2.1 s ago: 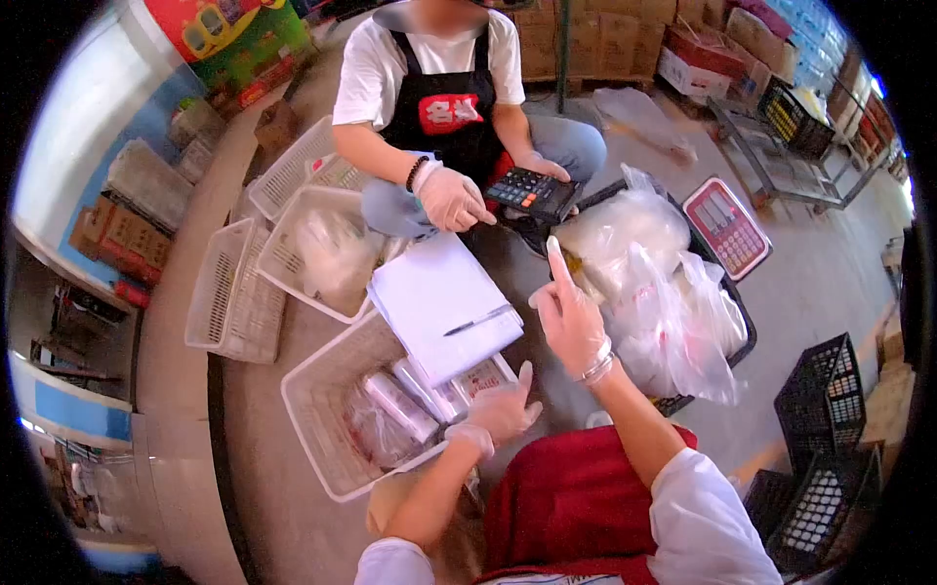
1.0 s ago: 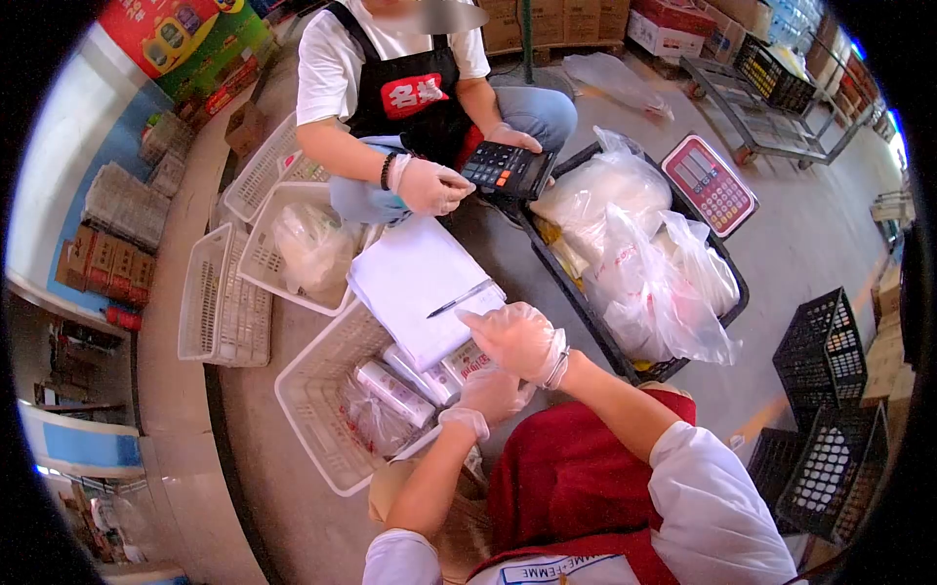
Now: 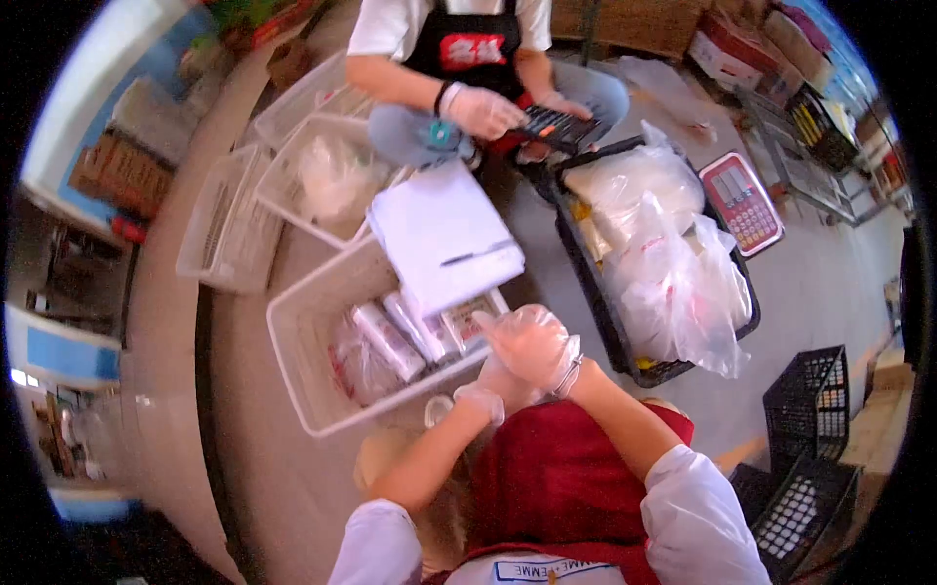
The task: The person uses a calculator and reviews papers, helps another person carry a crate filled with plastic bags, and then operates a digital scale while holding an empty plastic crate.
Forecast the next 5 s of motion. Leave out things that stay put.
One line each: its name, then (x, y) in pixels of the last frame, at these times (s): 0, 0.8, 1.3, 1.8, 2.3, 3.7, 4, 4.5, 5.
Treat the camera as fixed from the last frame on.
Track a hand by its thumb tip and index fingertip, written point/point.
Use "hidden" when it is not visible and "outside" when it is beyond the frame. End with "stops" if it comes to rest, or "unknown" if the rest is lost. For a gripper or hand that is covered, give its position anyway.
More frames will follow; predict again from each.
right hand: (503, 337)/(488, 309) (478, 413)/(481, 395) (485, 409)/(477, 384) (485, 408)/(487, 390) (503, 412)/(504, 404) (490, 398)/(494, 388) (485, 408)/(481, 388) (478, 411)/(482, 395) (483, 409)/(479, 389)

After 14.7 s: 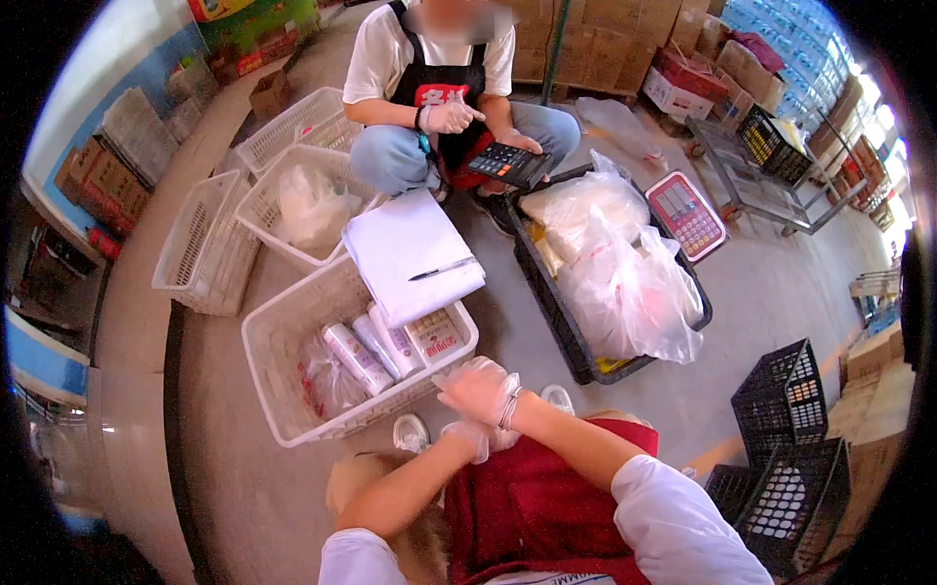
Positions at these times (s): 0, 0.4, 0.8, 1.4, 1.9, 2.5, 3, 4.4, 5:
right hand: (443, 398)/(447, 383) (440, 429)/(456, 418) (566, 430)/(561, 410) (570, 492)/(575, 487) (582, 474)/(576, 480) (570, 478)/(575, 480) (576, 482)/(578, 483) (569, 483)/(572, 486) (578, 484)/(581, 486)

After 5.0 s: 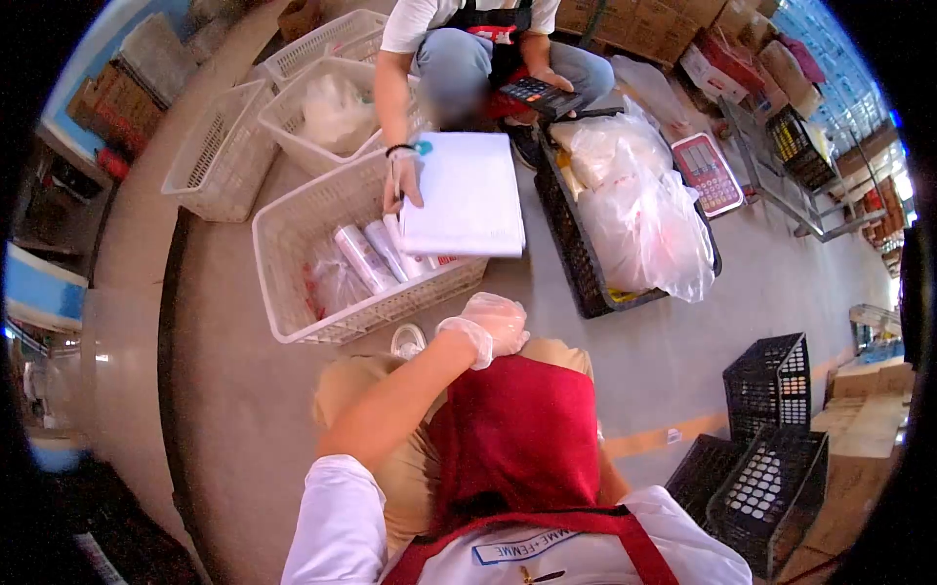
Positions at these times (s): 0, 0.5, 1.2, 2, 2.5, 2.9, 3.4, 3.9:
left hand: (529, 334)/(508, 326) (491, 352)/(481, 344) (467, 380)/(445, 370) (486, 361)/(476, 354) (499, 374)/(495, 367) (536, 348)/(527, 355) (587, 359)/(566, 364) (666, 301)/(644, 310)
right hand: (571, 418)/(574, 422) (581, 429)/(583, 433) (676, 402)/(672, 407) (545, 374)/(541, 364) (530, 376)/(526, 366) (534, 345)/(528, 331) (499, 193)/(497, 190) (772, 259)/(757, 265)

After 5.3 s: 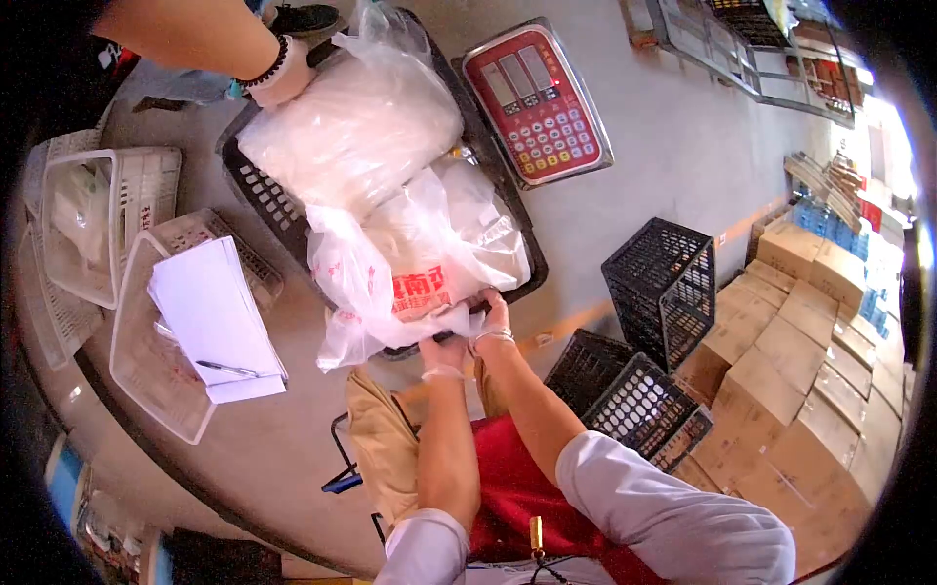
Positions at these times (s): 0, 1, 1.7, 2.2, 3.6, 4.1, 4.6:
black crate filled with plastic bags: (384, 187) (327, 346) (733, 221) (727, 188) (723, 181) (723, 188) (751, 179)
left hand: (426, 315)/(437, 306) (393, 554)/(399, 533) (711, 438)/(689, 409) (706, 374)/(705, 368) (681, 384)/(668, 378) (687, 392)/(694, 386) (706, 344)/(691, 296)
right hand: (481, 289)/(478, 294) (460, 517)/(460, 525) (705, 381)/(698, 383) (722, 355)/(717, 346) (678, 415)/(671, 382) (682, 396)/(661, 381) (684, 338)/(669, 315)

